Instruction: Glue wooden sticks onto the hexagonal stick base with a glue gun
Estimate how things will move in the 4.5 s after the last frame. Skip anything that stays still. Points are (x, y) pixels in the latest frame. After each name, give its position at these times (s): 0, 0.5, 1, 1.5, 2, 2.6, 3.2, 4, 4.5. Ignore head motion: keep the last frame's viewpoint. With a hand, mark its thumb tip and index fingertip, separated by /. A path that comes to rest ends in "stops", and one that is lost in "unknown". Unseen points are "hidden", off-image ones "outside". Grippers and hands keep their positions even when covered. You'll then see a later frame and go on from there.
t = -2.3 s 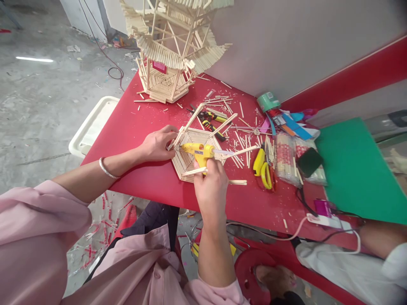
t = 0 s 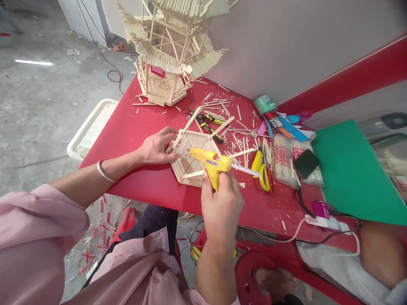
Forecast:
yellow hot glue gun: (212, 162) (289, 199) (223, 194) (222, 200) (217, 195) (214, 189) (205, 161) (209, 157) (236, 178)
left hand: (176, 154)/(178, 144) (169, 135)/(165, 133) (168, 128)/(163, 136) (169, 135)/(162, 135) (169, 136)/(164, 138) (168, 139)/(159, 144) (169, 156)/(167, 153) (172, 163)/(170, 162) (167, 184)/(181, 177)
right hand: (208, 173)/(209, 172) (253, 209)/(258, 216) (215, 204)/(221, 205) (214, 208)/(220, 215) (208, 205)/(215, 207) (208, 200)/(213, 193) (203, 175)/(208, 165) (209, 170)/(213, 161) (228, 193)/(238, 180)

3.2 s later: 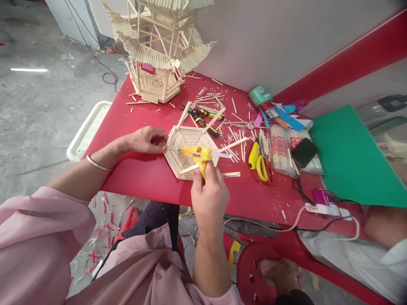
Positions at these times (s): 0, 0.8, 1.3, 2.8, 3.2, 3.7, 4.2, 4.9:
yellow hot glue gun: (199, 154) (203, 150) (230, 168) (212, 162) (215, 163) (220, 134) (226, 141) (229, 142)
hexagonal stick base with upright posts: (190, 152) (190, 152) (192, 155) (197, 145) (197, 145) (199, 128) stops
left hand: (165, 152)/(162, 149) (167, 159)/(166, 158) (164, 179)/(177, 172) (199, 103)/(198, 101) (167, 148)/(172, 143) (183, 128)/(181, 129) (186, 137)/(183, 135) (183, 135)/(179, 135)
right hand: (198, 168)/(203, 158) (204, 163)/(208, 154) (222, 183)/(232, 171) (211, 175)/(210, 169) (213, 174)/(211, 168) (219, 143)/(216, 140) (226, 147)/(228, 142) (230, 149)/(229, 146)

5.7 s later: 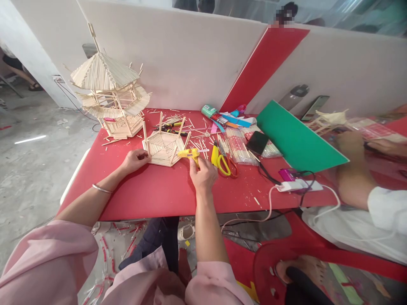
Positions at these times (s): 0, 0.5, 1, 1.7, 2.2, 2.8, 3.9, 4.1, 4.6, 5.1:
yellow hot glue gun: (191, 153) (190, 155) (189, 155) (189, 155) (189, 155) (189, 152) (193, 155) (199, 159) (194, 162) (195, 161)
left hand: (151, 159)/(149, 159) (151, 159)/(149, 159) (151, 159)/(149, 159) (151, 159)/(149, 159) (151, 159)/(149, 159) (152, 161)/(151, 162) (151, 164)/(151, 163) (152, 164)/(151, 162) (152, 165)/(152, 162) (139, 153)/(141, 146)
right hand: (191, 159)/(195, 157) (190, 160)/(194, 157) (189, 161)/(192, 159) (189, 159)/(193, 157) (189, 160)/(193, 157) (190, 159)/(190, 154) (196, 158)/(198, 157) (201, 161)/(204, 160) (196, 165)/(199, 164) (198, 164)/(200, 163)

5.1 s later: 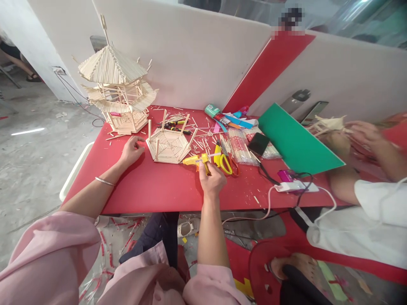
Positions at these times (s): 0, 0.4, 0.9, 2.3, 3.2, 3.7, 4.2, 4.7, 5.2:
yellow hot glue gun: (198, 159) (199, 160) (197, 160) (197, 161) (188, 161) (200, 160) (191, 163) (183, 160) (188, 164)
hexagonal stick base with upright posts: (169, 146) (169, 146) (169, 146) (170, 149) (171, 149) (172, 150) stops
left hand: (143, 149)/(145, 142) (148, 152)/(150, 135) (149, 152)/(151, 134) (150, 151)/(150, 147) (151, 150)/(151, 149) (158, 160)/(159, 158) (153, 151)/(155, 144) (154, 153)/(157, 153) (154, 154)/(157, 153)
right hand: (202, 162)/(204, 161) (202, 162)/(203, 162) (201, 162)/(203, 161) (198, 166)/(201, 164) (188, 167)/(192, 163) (198, 166)/(203, 162) (189, 171)/(195, 168) (183, 165)/(186, 164) (191, 168)/(192, 168)

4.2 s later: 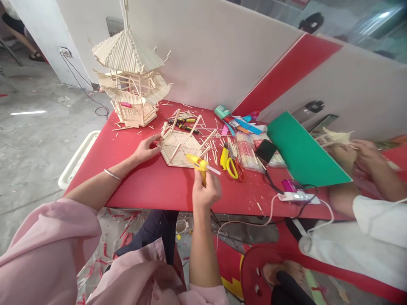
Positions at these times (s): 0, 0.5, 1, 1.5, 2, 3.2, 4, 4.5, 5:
yellow hot glue gun: (199, 164) (191, 159) (196, 164) (202, 182) (197, 182) (194, 172) stops
left hand: (161, 147)/(163, 140) (161, 149)/(164, 149) (161, 150)/(164, 149) (165, 153)/(165, 154) (167, 156)/(166, 157) (168, 160)/(171, 161) (158, 146)/(159, 146) (162, 148)/(163, 145) (162, 148)/(162, 149)
right hand: (198, 171)/(203, 169) (191, 165)/(193, 164) (199, 169)/(199, 168) (200, 190)/(203, 187) (196, 191)/(202, 182) (194, 180)/(198, 177) (198, 176)/(201, 177) (197, 179)/(200, 178) (192, 179)/(198, 176)

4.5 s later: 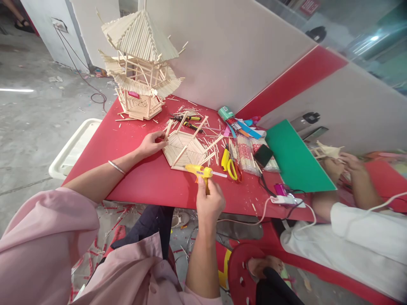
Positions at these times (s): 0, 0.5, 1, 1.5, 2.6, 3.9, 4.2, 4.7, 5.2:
yellow hot glue gun: (201, 171) (200, 170) (198, 173) (192, 166) (215, 180) (176, 182) (171, 167) (183, 161) (171, 173)
left hand: (167, 143)/(168, 140) (167, 143)/(166, 144) (166, 143)/(167, 144) (162, 144)/(166, 141) (163, 144)/(170, 129) (170, 149)/(167, 151) (171, 154)/(169, 156) (171, 155)/(167, 157) (170, 156)/(170, 156)
right hand: (202, 178)/(203, 177) (197, 177)/(201, 175) (198, 179)/(197, 177) (189, 171)/(192, 169) (212, 187)/(213, 184) (182, 193)/(181, 180) (177, 179)/(176, 167) (187, 176)/(189, 162) (176, 185)/(177, 174)

